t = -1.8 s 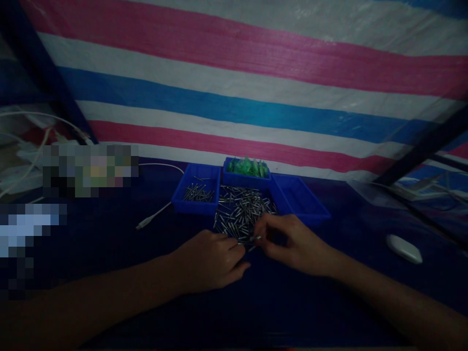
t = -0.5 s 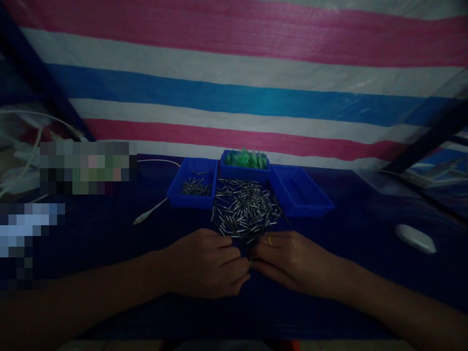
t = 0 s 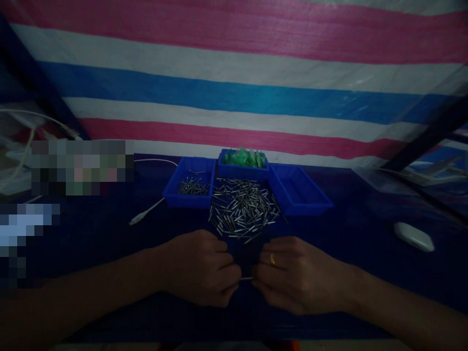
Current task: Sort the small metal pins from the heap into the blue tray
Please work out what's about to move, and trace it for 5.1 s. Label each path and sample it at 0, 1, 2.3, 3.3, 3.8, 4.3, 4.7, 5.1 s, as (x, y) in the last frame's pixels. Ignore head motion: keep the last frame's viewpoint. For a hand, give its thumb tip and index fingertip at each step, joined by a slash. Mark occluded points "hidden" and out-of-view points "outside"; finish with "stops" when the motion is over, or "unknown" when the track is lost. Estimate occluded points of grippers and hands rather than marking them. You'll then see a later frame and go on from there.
small metal pin: (246, 279) (249, 271) (249, 243) (247, 237) (240, 236) hidden hidden hidden
left hand: (235, 279)/(223, 279) (245, 268)/(245, 267) (240, 248)/(239, 246) (237, 240)/(234, 239) (236, 240)/(235, 241) (195, 186)/(186, 192) (199, 196)/(191, 204) (215, 225)/(208, 230)
right hand: (256, 281)/(262, 286) (249, 266)/(257, 275) (256, 251)/(253, 248) (256, 247)/(252, 242) (259, 258)/(245, 246) (253, 186)/(253, 188) (245, 181)/(246, 183) (240, 182)/(240, 183)

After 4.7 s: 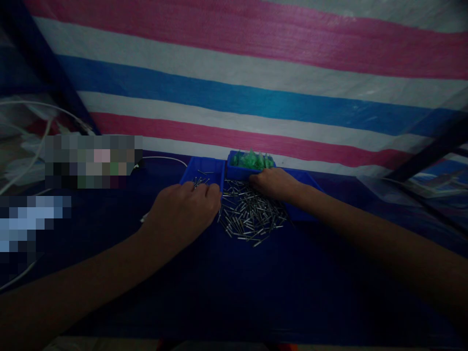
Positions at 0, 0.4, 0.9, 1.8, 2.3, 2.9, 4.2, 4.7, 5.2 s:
small metal pin: hidden hidden hidden hidden hidden hidden (269, 284) (263, 269) (259, 274)
left hand: (215, 197)/(206, 204) (229, 226)/(221, 231) (230, 232)/(223, 234) (230, 233)/(225, 237) (231, 234)/(226, 238) (232, 237)/(225, 239) (245, 250)/(238, 253) (252, 262)/(241, 259) (255, 276)/(239, 274)
right hand: (254, 183)/(254, 185) (250, 184)/(248, 185) (252, 184)/(250, 185) (248, 184)/(248, 186) (248, 184)/(248, 187) (248, 182)/(248, 184) (289, 292)/(284, 292) (275, 273)/(271, 277) (270, 279)/(274, 283)

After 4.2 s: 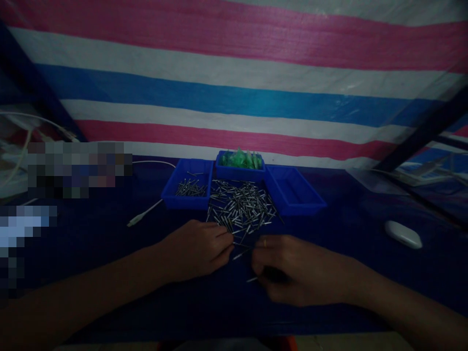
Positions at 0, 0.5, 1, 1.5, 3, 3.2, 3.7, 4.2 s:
small metal pin: (252, 280) (247, 266) (243, 271) (244, 253) (241, 254) (245, 253) (243, 247) hidden
left hand: (230, 249)/(224, 252) (236, 260)/(227, 258) (239, 273)/(224, 273) (236, 258)/(228, 259) (234, 258)/(238, 258) (238, 256)/(234, 258) (238, 256)/(236, 250) (245, 264)/(241, 262)
right hand: (271, 286)/(266, 287) (258, 269)/(255, 273) (253, 275)/(257, 279) (252, 261)/(257, 263) (247, 264)/(251, 263) (247, 262)/(253, 264) (252, 250)/(253, 255) (250, 260)/(256, 269)

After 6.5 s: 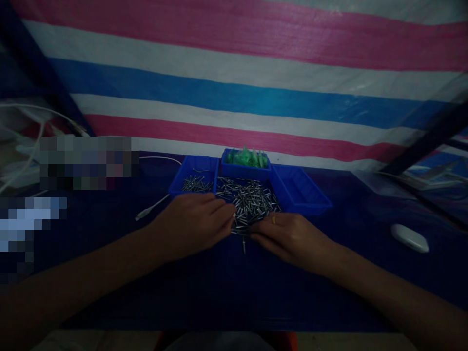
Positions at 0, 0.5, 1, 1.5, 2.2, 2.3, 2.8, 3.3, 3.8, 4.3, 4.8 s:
small metal pin: (244, 247) (244, 247) (244, 247) (244, 247) (253, 242) (253, 243) (247, 240) (246, 247) (250, 242) (247, 240) (249, 246)
left hand: (230, 218)/(229, 217) (219, 204)/(215, 203) (246, 287)/(244, 285) (223, 342)/(256, 328) (261, 255)/(246, 269) (260, 258)/(246, 271) (247, 249)/(241, 267) (240, 246)/(235, 258) (246, 248)/(253, 249) (244, 249)/(245, 248) (245, 253)/(245, 254)
right hand: (254, 238)/(252, 238) (237, 190)/(235, 194) (237, 188)/(237, 192) (260, 201)/(256, 201) (263, 234)/(257, 235) (261, 236)/(257, 236) (255, 237)/(252, 237) (249, 255)/(249, 257) (252, 251)/(259, 255) (253, 251)/(248, 243) (253, 250)/(252, 250)

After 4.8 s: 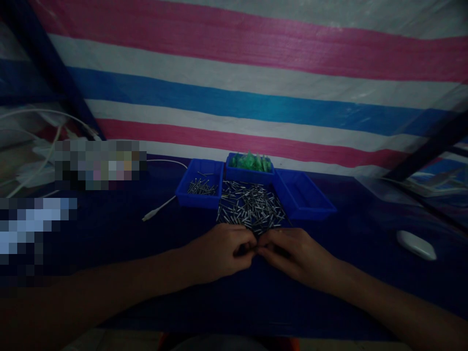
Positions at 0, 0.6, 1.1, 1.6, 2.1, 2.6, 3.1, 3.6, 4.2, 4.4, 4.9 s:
left hand: (252, 255)/(252, 256) (249, 248)/(252, 250) (251, 262)/(253, 258) (250, 259)/(249, 255) (251, 255)/(249, 250) (250, 247)/(246, 248) (260, 260)/(254, 254) (250, 243)/(251, 241) (252, 258)/(248, 260) (251, 258)/(248, 259) (251, 254)/(247, 255)
right hand: (260, 252)/(258, 253) (262, 253)/(261, 256) (262, 253)/(262, 259) (262, 256)/(261, 260) (262, 255)/(263, 260) (263, 250)/(262, 254) (264, 257)/(264, 263) (265, 248)/(263, 249) (265, 254)/(263, 256) stops

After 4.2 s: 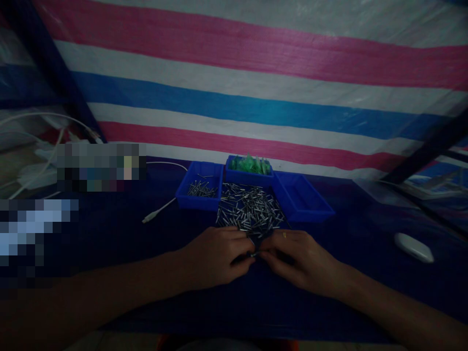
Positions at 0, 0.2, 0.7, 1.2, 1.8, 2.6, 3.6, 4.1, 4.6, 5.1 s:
small metal pin: (254, 254) (254, 255) (254, 250) (256, 252) (256, 248) (253, 248) (257, 248) (257, 258) (257, 255) (258, 243)
left hand: (251, 260)/(247, 261) (251, 260)/(247, 261) (250, 256)/(246, 257) (256, 257)/(256, 256) (248, 252)/(250, 252) (249, 250)/(244, 252) (250, 251)/(246, 254) (247, 256)/(245, 260) (249, 259)/(245, 265) (252, 250)/(250, 252)
right hand: (264, 256)/(262, 258) (264, 257)/(263, 259) (266, 255)/(264, 257) (263, 257)/(265, 265) (261, 257)/(259, 255) (263, 253)/(261, 253) (263, 252)/(260, 252) (262, 266)/(259, 262) (260, 266)/(258, 261) (265, 247)/(261, 246)

